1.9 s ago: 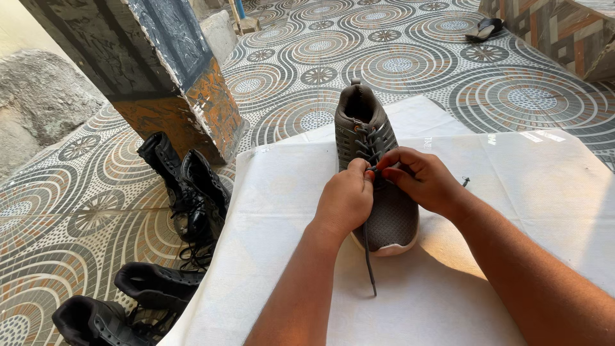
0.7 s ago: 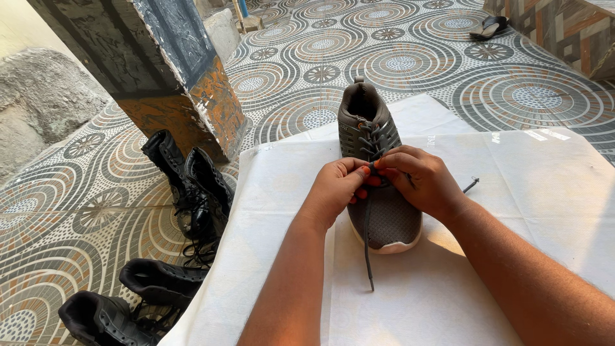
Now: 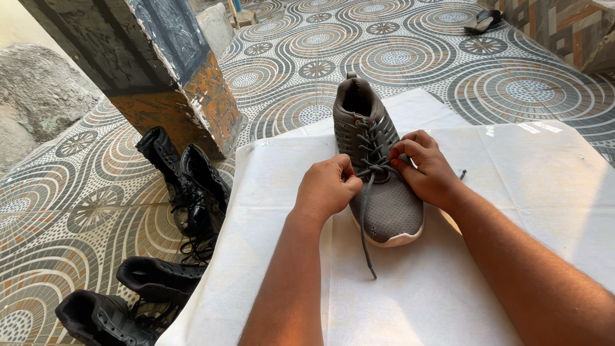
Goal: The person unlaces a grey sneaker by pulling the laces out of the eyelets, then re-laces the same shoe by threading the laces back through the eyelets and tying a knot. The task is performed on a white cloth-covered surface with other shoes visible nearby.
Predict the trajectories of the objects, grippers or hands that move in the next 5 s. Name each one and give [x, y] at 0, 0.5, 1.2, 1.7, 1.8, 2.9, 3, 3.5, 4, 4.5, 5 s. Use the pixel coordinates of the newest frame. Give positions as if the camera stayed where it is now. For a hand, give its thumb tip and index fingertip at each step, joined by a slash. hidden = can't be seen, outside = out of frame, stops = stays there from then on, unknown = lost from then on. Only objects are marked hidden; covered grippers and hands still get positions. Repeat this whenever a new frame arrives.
dark grey shoelace: [376, 169] [380, 172] [377, 175] [379, 160] [378, 156] [374, 159] [374, 159] [374, 162] [378, 170] [381, 169] [378, 156]
left hand: [353, 184]/[349, 182] [373, 187]/[352, 188] [358, 194]/[352, 193] [372, 157]/[374, 158] [369, 151]/[375, 151] [379, 165]/[368, 142] [384, 166]/[370, 143] [347, 161]/[350, 145] [366, 179]/[354, 182] [376, 184]/[374, 185] [367, 155]/[369, 149]
right hand: [394, 165]/[392, 156] [398, 187]/[397, 175] [397, 185]/[398, 184] [392, 165]/[381, 157] [391, 157]/[382, 153] [383, 163]/[378, 155] [380, 163]/[375, 156] [399, 154]/[389, 146] [396, 170]/[396, 161] [401, 166]/[388, 168] [405, 141]/[377, 154]

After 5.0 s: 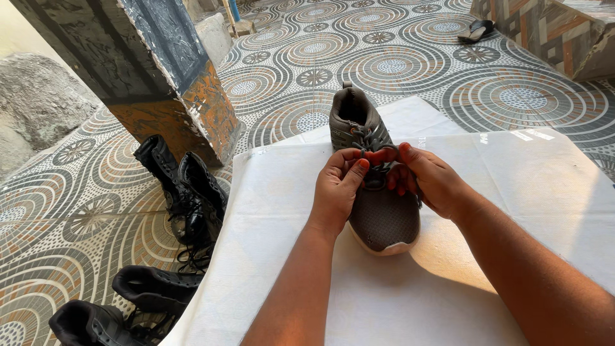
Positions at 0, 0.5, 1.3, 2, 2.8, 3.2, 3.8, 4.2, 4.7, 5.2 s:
left hand: [366, 161]/[368, 155] [375, 175]/[377, 156] [382, 178]/[380, 172] [368, 168]/[366, 166] [373, 173]/[372, 166] [376, 169]/[375, 163] [368, 168]/[369, 161] [363, 166]/[372, 163] [351, 174]/[353, 169] [349, 172]/[342, 165]
right hand: [403, 146]/[375, 159] [387, 162]/[393, 160] [386, 168]/[387, 162] [379, 176]/[372, 158] [385, 172]/[374, 172] [389, 171]/[377, 173] [382, 179]/[385, 160] [383, 173]/[387, 161] [395, 181]/[397, 172] [406, 178]/[407, 174]

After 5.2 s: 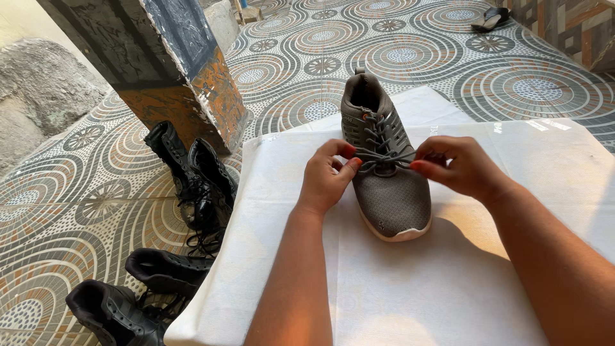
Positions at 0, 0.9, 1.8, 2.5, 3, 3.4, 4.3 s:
grey sneaker: [385, 161] [382, 149] outside outside outside outside outside
dark grey shoelace: [384, 159] outside stops
left hand: [359, 161]/[352, 154] [373, 142]/[357, 127] outside/[612, 164] outside outside outside [605, 282]/[598, 248]
right hand: [416, 169]/[418, 164] [409, 142]/[405, 140] outside outside outside outside outside

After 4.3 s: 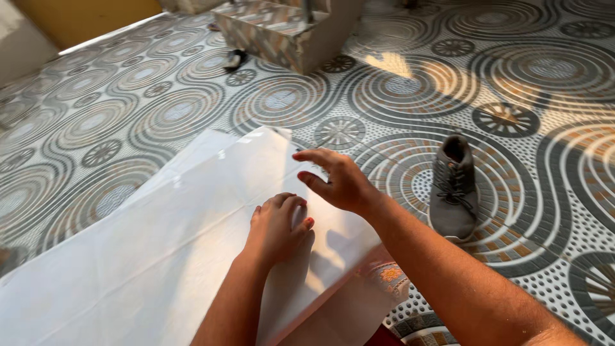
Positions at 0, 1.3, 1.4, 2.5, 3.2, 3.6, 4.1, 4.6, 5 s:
grey sneaker: hidden outside outside outside [216, 190] [189, 203] stops
left hand: [308, 222]/[302, 202] outside outside outside [224, 199]/[215, 179] [101, 311]/[87, 293] outside outside outside
right hand: [303, 178]/[299, 158] outside outside outside/[63, 316] [235, 193]/[242, 167] [93, 311]/[74, 286] outside outside outside

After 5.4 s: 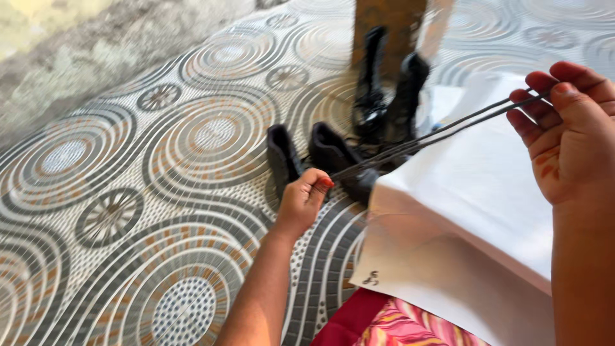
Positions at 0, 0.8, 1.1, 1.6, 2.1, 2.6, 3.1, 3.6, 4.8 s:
dark grey shoelace: [432, 135] outside outside outside outside outside outside outside outside
left hand: [327, 181]/[328, 188] outside outside outside outside outside outside outside outside
right hand: [562, 88]/[559, 73] outside outside outside outside outside outside outside outside

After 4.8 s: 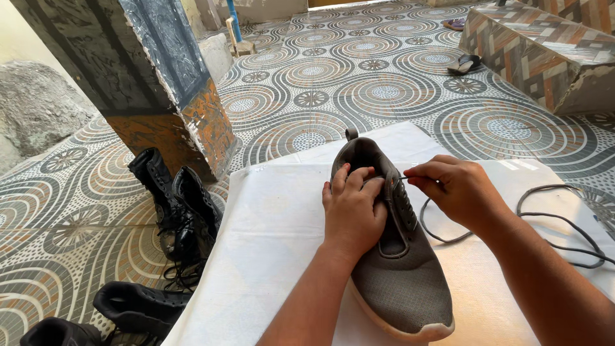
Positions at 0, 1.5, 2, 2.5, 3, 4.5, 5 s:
dark grey shoelace: [538, 213] [527, 218] [526, 218] [529, 220] [531, 221] [526, 223] [525, 222]
left hand: [382, 201]/[383, 181] [354, 177]/[357, 173] [369, 200]/[345, 184] [356, 195]/[349, 184] [352, 188]/[357, 179] [342, 190]/[345, 185] [351, 189]/[352, 184]
right hand: [414, 182]/[410, 174] [395, 187]/[388, 171] [376, 186]/[375, 177] [369, 189]/[371, 182] [371, 187]/[371, 179] [410, 180]/[394, 170] [411, 181]/[396, 171]

